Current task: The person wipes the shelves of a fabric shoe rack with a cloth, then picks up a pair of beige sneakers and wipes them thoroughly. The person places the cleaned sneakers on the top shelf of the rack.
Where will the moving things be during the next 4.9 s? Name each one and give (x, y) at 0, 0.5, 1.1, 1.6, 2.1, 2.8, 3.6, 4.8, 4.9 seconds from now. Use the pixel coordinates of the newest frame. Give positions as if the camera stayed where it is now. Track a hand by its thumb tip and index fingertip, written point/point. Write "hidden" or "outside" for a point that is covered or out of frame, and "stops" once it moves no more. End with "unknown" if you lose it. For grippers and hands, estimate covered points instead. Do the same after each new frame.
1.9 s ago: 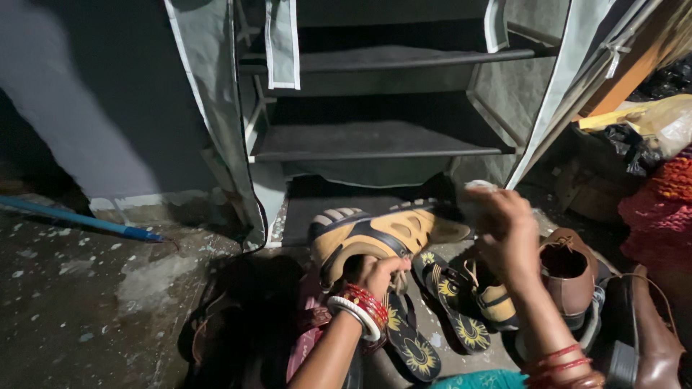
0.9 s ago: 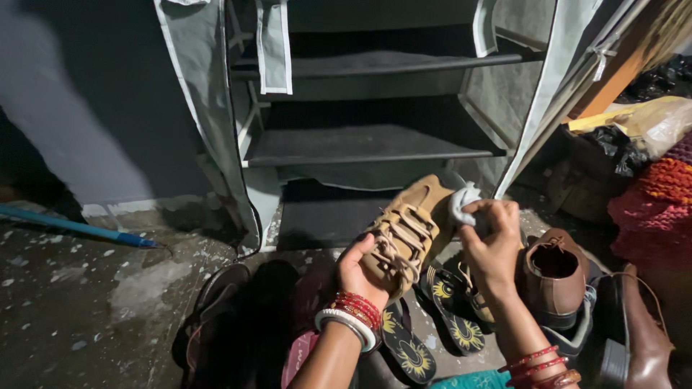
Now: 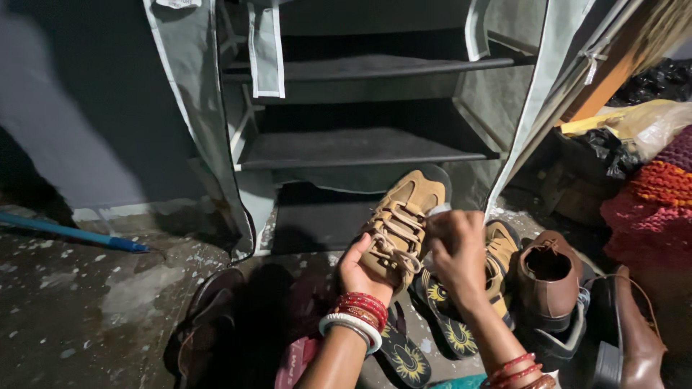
beige sneaker: (402, 227) (403, 239) (398, 244) (389, 247) (372, 261) (364, 241) (352, 257) (352, 256) (366, 257)
small grey-white cloth: (438, 217) (458, 207) (469, 201) (399, 229) (420, 225) (476, 213) (393, 229) (390, 253) (418, 255)
left hand: (365, 235)/(380, 223) (374, 245)/(384, 236) (383, 252)/(390, 248) (384, 257)/(394, 256) (403, 278)/(405, 278) (379, 264)/(387, 266) (384, 284)/(383, 284) (373, 278)/(368, 270) (372, 278)/(369, 275)
right hand: (435, 239)/(438, 222) (455, 232)/(455, 208) (467, 227)/(465, 201) (410, 252)/(406, 229) (418, 251)/(411, 232) (482, 240)/(468, 216) (410, 251)/(393, 231) (413, 274)/(398, 254) (432, 264)/(419, 253)

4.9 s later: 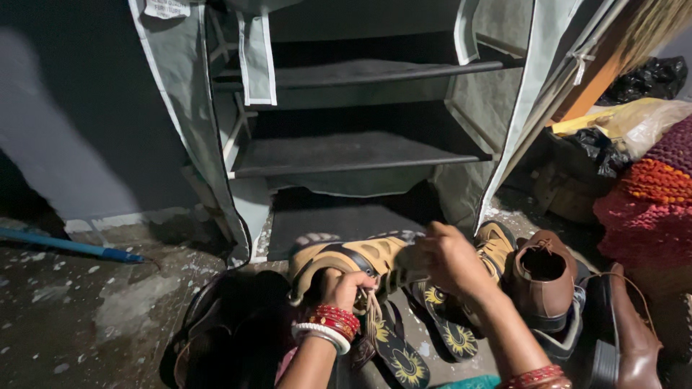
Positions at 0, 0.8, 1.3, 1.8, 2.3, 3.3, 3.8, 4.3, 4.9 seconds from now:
beige sneaker: (359, 260) (381, 250) (378, 251) (380, 246) (377, 251) (366, 291) (384, 320) (382, 300) (369, 267)
small grey-white cloth: (411, 257) (377, 235) (395, 219) (428, 222) (420, 242) (422, 255) (423, 253) (418, 239) (447, 244)
left hand: (366, 282)/(363, 278) (340, 245)/(361, 242) (341, 243)/(359, 242) (338, 243)/(355, 240) (332, 247)/(349, 243) (372, 279)/(368, 285) (385, 306)/(359, 295) (349, 313)/(341, 299) (335, 245)/(339, 262)
right hand: (425, 266)/(411, 256) (403, 265)/(386, 244) (409, 252)/(400, 233) (435, 243)/(432, 224) (431, 258)/(427, 246) (433, 264)/(427, 251) (424, 265)/(422, 253) (421, 254)/(417, 229) (446, 241)/(444, 229)

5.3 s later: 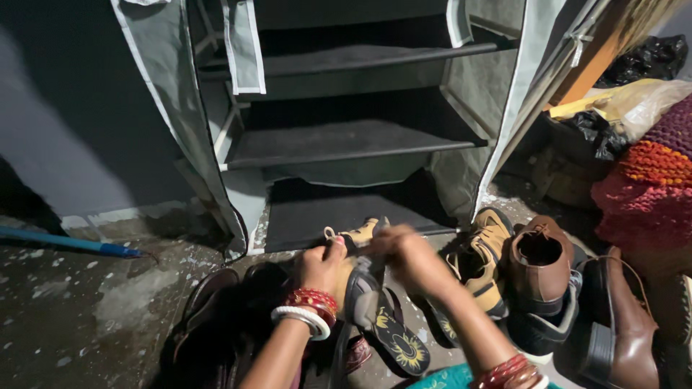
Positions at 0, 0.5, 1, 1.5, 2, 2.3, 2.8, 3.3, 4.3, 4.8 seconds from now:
beige sneaker: (357, 272) (383, 269) (397, 282) (395, 263) (392, 265) (399, 238) (432, 205) (445, 140) (450, 25) (443, 21)
small grey-white cloth: (378, 237) (421, 252) (427, 336) (427, 336) (427, 336) (427, 336) hidden hidden hidden hidden
left hand: (342, 242)/(338, 259) (394, 285)/(382, 278) (393, 287)/(388, 284) (392, 267)/(379, 261) (394, 263)/(376, 256) (414, 258)/(404, 248) (465, 243)/(459, 252) (498, 181)/(489, 199) (505, 58)/(453, 50) (477, 46)/(438, 36)
right hand: (399, 265)/(376, 250) (419, 260)/(423, 248) (437, 285)/(430, 269) (399, 337)/(401, 281) (405, 306)/(408, 279) (415, 302)/(422, 264) (457, 295)/(467, 235) (475, 229)/(490, 172) (471, 82)/(481, 54) (453, 55)/(472, 18)

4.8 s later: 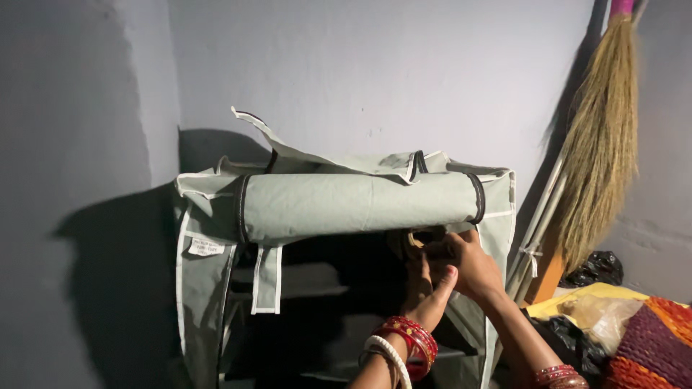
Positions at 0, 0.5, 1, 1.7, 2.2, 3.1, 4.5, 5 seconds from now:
beige sneaker: (425, 242) (422, 231) (420, 229) (418, 230) (418, 232) (428, 234) (433, 244) (433, 244)
left hand: (456, 269)/(422, 250) (454, 254)/(433, 238) (454, 252)/(435, 241) (450, 250)/(425, 242) (445, 250)/(427, 240) (451, 261)/(428, 252) outside outside
right hand: (436, 266)/(446, 238) (432, 244)/(435, 217) (434, 240)/(436, 215) (428, 242)/(435, 218) (439, 255)/(448, 222) (452, 276)/(470, 238) outside outside

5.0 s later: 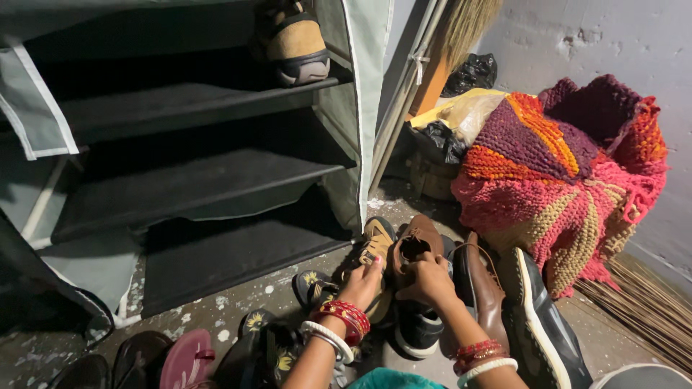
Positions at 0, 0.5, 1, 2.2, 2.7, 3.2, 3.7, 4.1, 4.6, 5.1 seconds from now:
beige sneaker: (374, 263) (384, 264) (383, 267) (383, 277) (374, 286) (292, 302) (275, 321) (280, 324) (256, 326) (256, 326)
small grey-white cloth: hidden hidden hidden hidden (337, 360) (337, 360) (337, 360) (339, 352) (308, 287) (269, 303)
brown leather shoe: (417, 254) (463, 245) (455, 245) (454, 260) stops
left hand: (378, 258)/(384, 270) (389, 261)/(390, 268) (386, 260)/(389, 267) (335, 275)/(324, 289) (329, 276)/(334, 282) (285, 285)/(286, 282) (277, 336)/(259, 305) (288, 327)/(261, 300) (309, 295)/(293, 281) (280, 293)/(276, 290)
right hand: (403, 298)/(408, 269) (442, 287)/(455, 265) (424, 277)/(448, 253) (390, 282)/(413, 258) (399, 268)/(401, 270) (319, 301)/(319, 274) (299, 323)/(303, 299) (339, 314)/(350, 306) (323, 287)/(330, 283) (311, 276)/(316, 269)

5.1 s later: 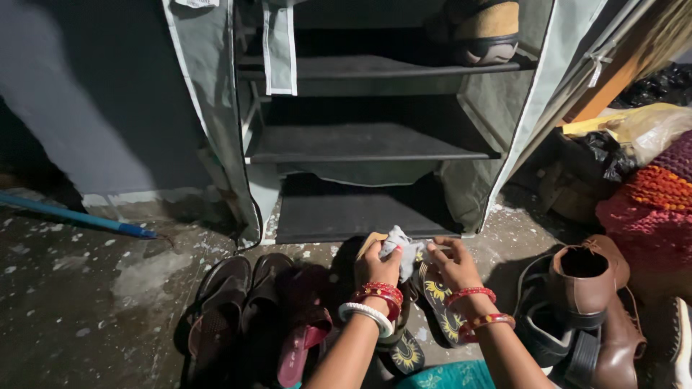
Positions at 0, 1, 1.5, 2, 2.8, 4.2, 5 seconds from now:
beige sneaker: (373, 276) (382, 282) (393, 266) (397, 247) (380, 246) (390, 257) (401, 271)
small grey-white cloth: (401, 250) (444, 243) (446, 238) (430, 243) (406, 238) (449, 241) (415, 213)
left hand: (398, 250)/(393, 247) (379, 288)/(355, 263) (372, 271)/(372, 248) (366, 278)/(376, 242) (355, 286)/(351, 249) (354, 288)/(359, 246) (372, 293)/(382, 266)
right hand: (429, 244)/(430, 240) (444, 251)/(439, 242) (446, 247)/(447, 232) (426, 252)/(430, 239) (415, 263)/(403, 245) (456, 243)/(451, 229) (430, 234)/(423, 222)

